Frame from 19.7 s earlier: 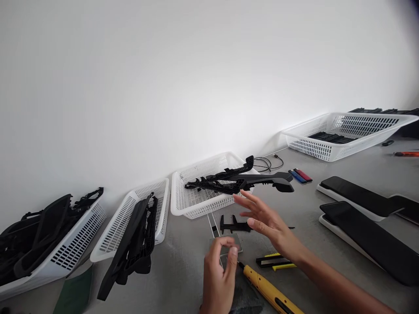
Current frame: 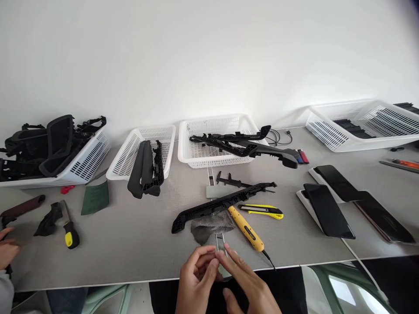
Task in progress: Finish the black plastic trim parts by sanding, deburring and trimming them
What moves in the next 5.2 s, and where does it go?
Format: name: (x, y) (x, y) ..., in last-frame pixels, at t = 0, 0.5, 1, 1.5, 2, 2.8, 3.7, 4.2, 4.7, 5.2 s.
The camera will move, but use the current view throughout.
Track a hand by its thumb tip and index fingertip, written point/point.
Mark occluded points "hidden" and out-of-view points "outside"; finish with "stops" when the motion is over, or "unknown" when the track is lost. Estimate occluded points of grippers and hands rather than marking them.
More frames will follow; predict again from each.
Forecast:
long black plastic trim part with curved end: (221, 202) (221, 202) (221, 202) (221, 202) (221, 202) (215, 196) (210, 190) (206, 186) (214, 190) (215, 189)
dark gray sandpaper sheet: (211, 227) (211, 227) (213, 224) (212, 244) (210, 239) (207, 230) stops
black caliper: (234, 182) (234, 182) (234, 182) (234, 182) (234, 182) (235, 180) (247, 206) (235, 211) (233, 213) (231, 208)
left hand: (216, 260)/(218, 253) (220, 276)/(228, 258) (203, 236)/(211, 232) (196, 242)/(202, 237) unknown

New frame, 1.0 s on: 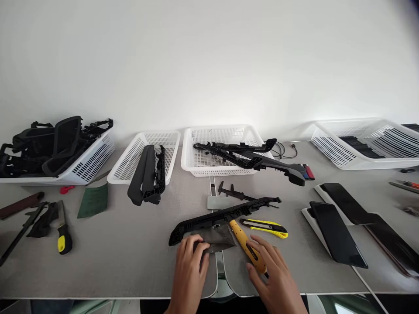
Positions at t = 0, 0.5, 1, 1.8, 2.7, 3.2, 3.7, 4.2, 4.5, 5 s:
long black plastic trim part with curved end: (223, 215) (223, 215) (223, 215) (217, 209) (212, 202) (209, 198) (218, 203) stops
dark gray sandpaper sheet: (213, 239) (213, 266) (211, 261) (207, 252) stops
black caliper: (236, 194) (236, 194) (236, 194) (239, 192) (251, 223) (239, 228) (236, 229) (234, 224) (236, 222) (237, 220)
left hand: (202, 251)/(210, 247) (195, 258)/(201, 253) unknown
right hand: (254, 261)/(247, 244) (254, 256)/(249, 242) (255, 242)/(250, 232) (252, 201)/(250, 194) (259, 239)/(254, 240) (243, 233)/(240, 240) (248, 233)/(240, 234) (245, 230)/(238, 230) (243, 227)/(241, 229) (243, 224)/(240, 220)

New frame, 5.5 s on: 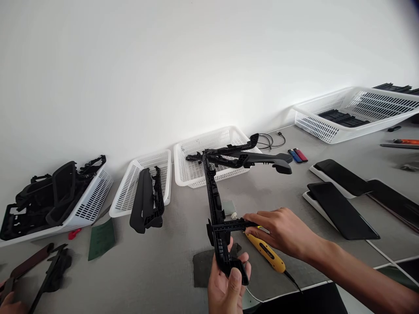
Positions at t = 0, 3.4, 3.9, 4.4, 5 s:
long black plastic trim part with curved end: (216, 214) (219, 239) hidden hidden (227, 240)
black caliper: (237, 225) (236, 194) (234, 192) (228, 214) (235, 196)
left hand: (231, 265)/(228, 243) (226, 265)/(233, 255) unknown
right hand: (246, 228)/(244, 222) (242, 202)/(239, 189) (240, 195)/(252, 198) (239, 217)/(249, 220) (241, 202)/(255, 201)

